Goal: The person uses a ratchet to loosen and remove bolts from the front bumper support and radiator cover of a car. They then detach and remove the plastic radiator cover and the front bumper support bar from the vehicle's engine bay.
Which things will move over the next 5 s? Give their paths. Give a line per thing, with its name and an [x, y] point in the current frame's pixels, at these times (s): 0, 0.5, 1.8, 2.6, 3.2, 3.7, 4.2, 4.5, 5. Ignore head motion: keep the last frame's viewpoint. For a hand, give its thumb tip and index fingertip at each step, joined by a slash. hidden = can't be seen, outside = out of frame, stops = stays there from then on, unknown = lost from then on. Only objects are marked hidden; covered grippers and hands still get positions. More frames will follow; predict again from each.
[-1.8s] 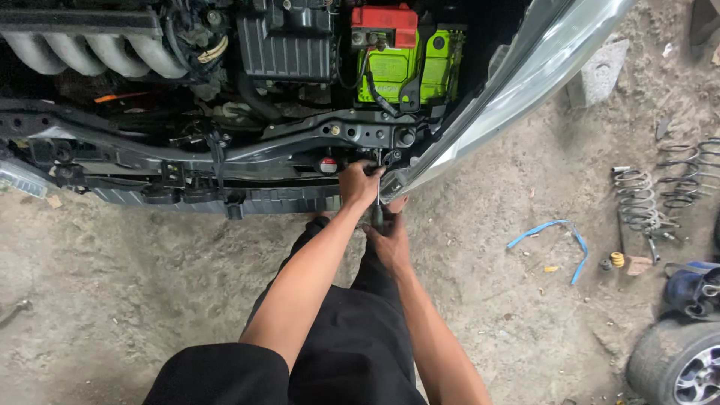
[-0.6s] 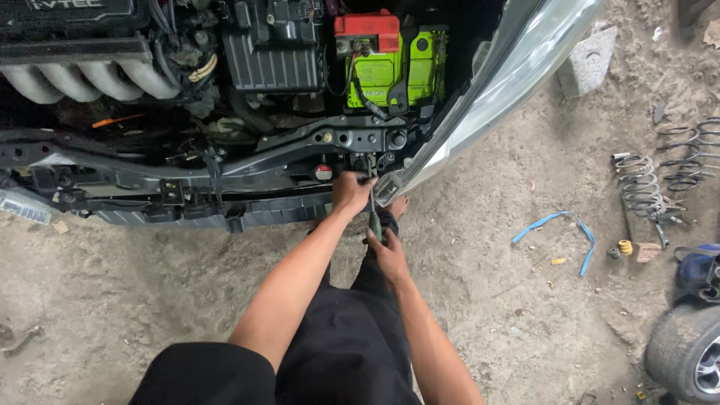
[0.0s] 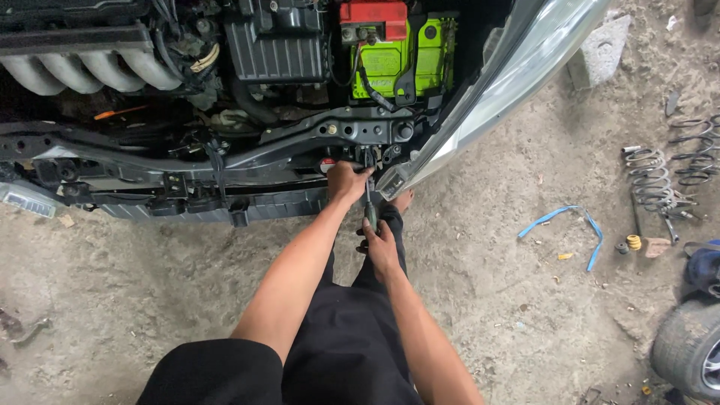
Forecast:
green-handled ratchet tool: [370, 209] [376, 208] [369, 211] [367, 209] [364, 211] [360, 214] [312, 207] [311, 181] [268, 185]
left hand: [369, 170]/[366, 170] [374, 168]/[369, 169] [367, 169]/[361, 165] [369, 167]/[362, 164] [367, 164]/[362, 162] [353, 180]/[349, 182] [298, 190]/[298, 174] [293, 162]/[282, 146] [243, 167]/[237, 152]
right hand: [365, 218]/[365, 225] [375, 218]/[379, 217] [372, 219]/[364, 221] [365, 221]/[360, 224] [372, 215]/[361, 222] [360, 225]/[366, 237] [303, 229]/[309, 206] [301, 198]/[298, 169] [236, 207]/[242, 184]

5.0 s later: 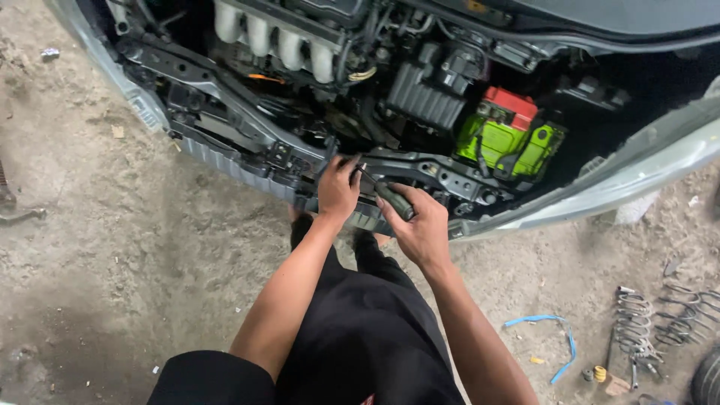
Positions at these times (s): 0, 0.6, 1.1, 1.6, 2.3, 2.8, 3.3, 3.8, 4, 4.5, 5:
green-handled ratchet tool: [385, 192] [287, 174] [283, 174] [270, 151] [280, 155] [274, 151] [274, 144] [277, 151] [274, 154] [276, 156] [273, 162]
left hand: [357, 167]/[357, 154] [286, 170]/[284, 153] [280, 168]/[282, 149] [284, 156]/[289, 152] [287, 156]/[291, 153] [281, 151]/[285, 147] [282, 152]/[285, 149] [283, 157]/[288, 151] [280, 153]/[286, 150] [284, 154]/[287, 155] [273, 155]/[280, 153]
right hand: [377, 201]/[387, 185] [269, 175]/[278, 161] [257, 176]/[271, 164] [234, 138]/[253, 137] [249, 156]/[271, 144] [249, 146]/[270, 141] [249, 138]/[270, 139] [249, 156]/[268, 146] [249, 152]/[269, 153] [243, 153]/[269, 142] [249, 161]/[271, 163]

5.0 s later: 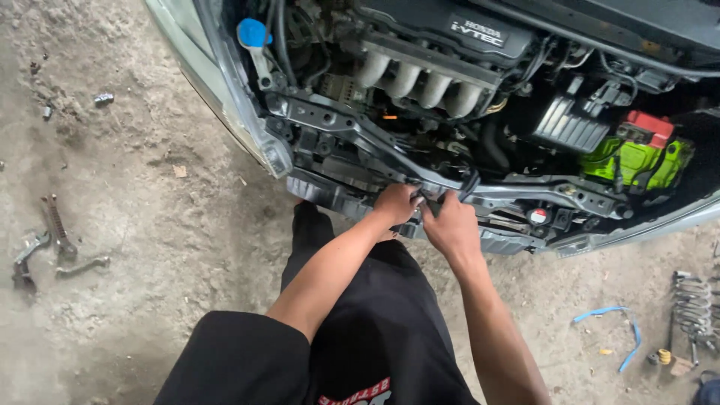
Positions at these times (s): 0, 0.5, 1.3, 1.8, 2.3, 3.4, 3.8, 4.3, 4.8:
green-handled ratchet tool: [431, 202] [330, 157] [314, 124] [302, 94] [301, 107] [306, 102] [310, 112] [317, 175] [306, 190]
left hand: [421, 194]/[417, 190] [317, 147]/[317, 128] [313, 130]/[307, 115] [318, 122]/[316, 114] [315, 123]/[314, 120] [308, 117]/[311, 114] [304, 118]/[308, 118] [309, 139]/[310, 139] [311, 148]/[309, 146]
right hand: [426, 207]/[444, 207] [326, 173]/[335, 154] [303, 130]/[312, 128] [272, 73]/[294, 73] [264, 91]/[289, 77] [282, 87]/[311, 80] [294, 85]/[315, 90] [312, 195]/[331, 189] [295, 203]/[309, 202]

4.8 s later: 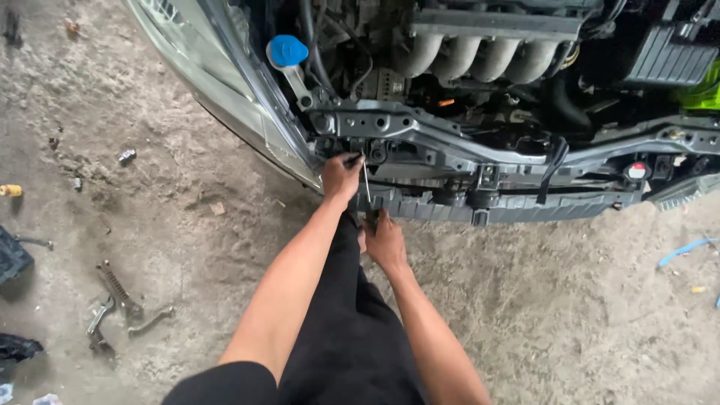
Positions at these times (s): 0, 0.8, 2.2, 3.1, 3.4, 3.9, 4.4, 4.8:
left hand: [364, 158]/[359, 157] [363, 156]/[363, 156] [382, 169]/[380, 167] [389, 165]/[386, 165] [379, 159]/[376, 159] stops
right hand: [363, 222]/[375, 217] [362, 209]/[357, 208] [373, 222]/[372, 227] [381, 218]/[374, 222] [384, 215]/[374, 221] [379, 221]/[382, 227] [383, 220]/[382, 228] [391, 217]/[374, 222]

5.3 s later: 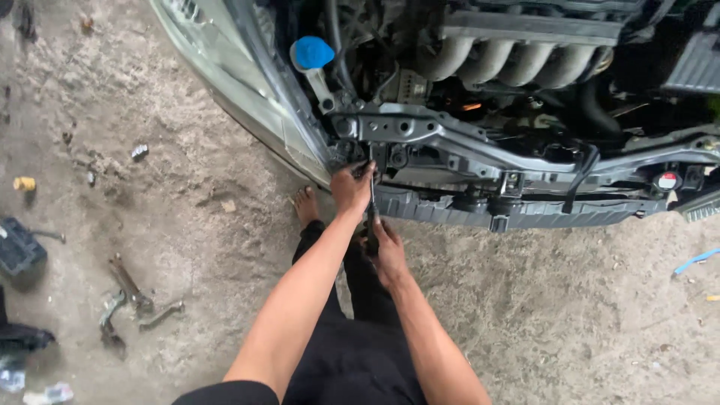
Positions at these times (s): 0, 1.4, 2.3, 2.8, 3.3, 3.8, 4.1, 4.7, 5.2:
green-handled ratchet tool: [372, 216] [375, 211] [382, 216] [389, 197] [376, 178] [366, 145] [358, 142] [350, 137] [348, 145]
left hand: [374, 163]/[368, 164] [372, 168]/[367, 167] [373, 162]/[365, 161] [358, 162]/[359, 155] [362, 163]/[359, 152] [365, 152]/[363, 152] [354, 154]/[357, 148] stops
right hand: [375, 219]/[368, 224] [387, 221]/[368, 226] [393, 215]/[381, 225] [380, 211]/[387, 190] [372, 200]/[374, 182] [342, 150]/[355, 126] [333, 137]/[360, 124] [329, 127]/[353, 114] [325, 143]/[347, 120]

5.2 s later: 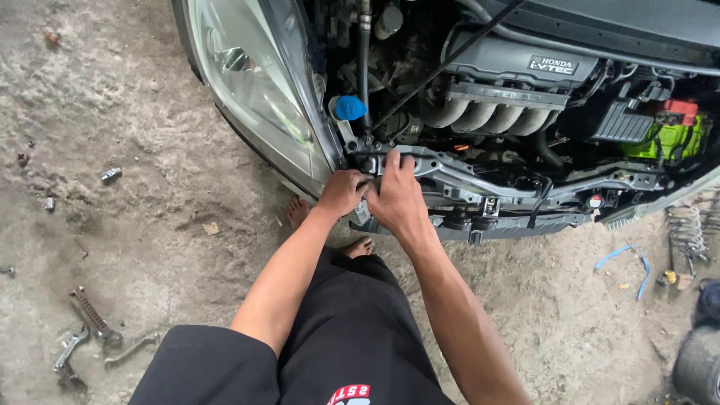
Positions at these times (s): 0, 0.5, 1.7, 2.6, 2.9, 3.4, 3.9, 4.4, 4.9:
green-handled ratchet tool: [374, 181] [381, 183] [422, 190] [409, 158] [402, 157] [408, 157] [398, 158] [396, 143] [396, 148]
left hand: [368, 183]/[369, 176] [369, 184]/[372, 177] [395, 173]/[385, 163] [393, 167]/[388, 165] [390, 168]/[387, 165] [386, 150]/[375, 136] [381, 153]/[363, 137] [384, 149]/[375, 140] [380, 154]/[373, 140]
right hand: [369, 184]/[386, 165] [384, 177]/[403, 172] [427, 205]/[427, 190] [423, 141]/[441, 136] [405, 150]/[422, 145] [406, 157]/[417, 151] [402, 164]/[412, 153] [406, 133]/[420, 124] [409, 137]/[421, 119]

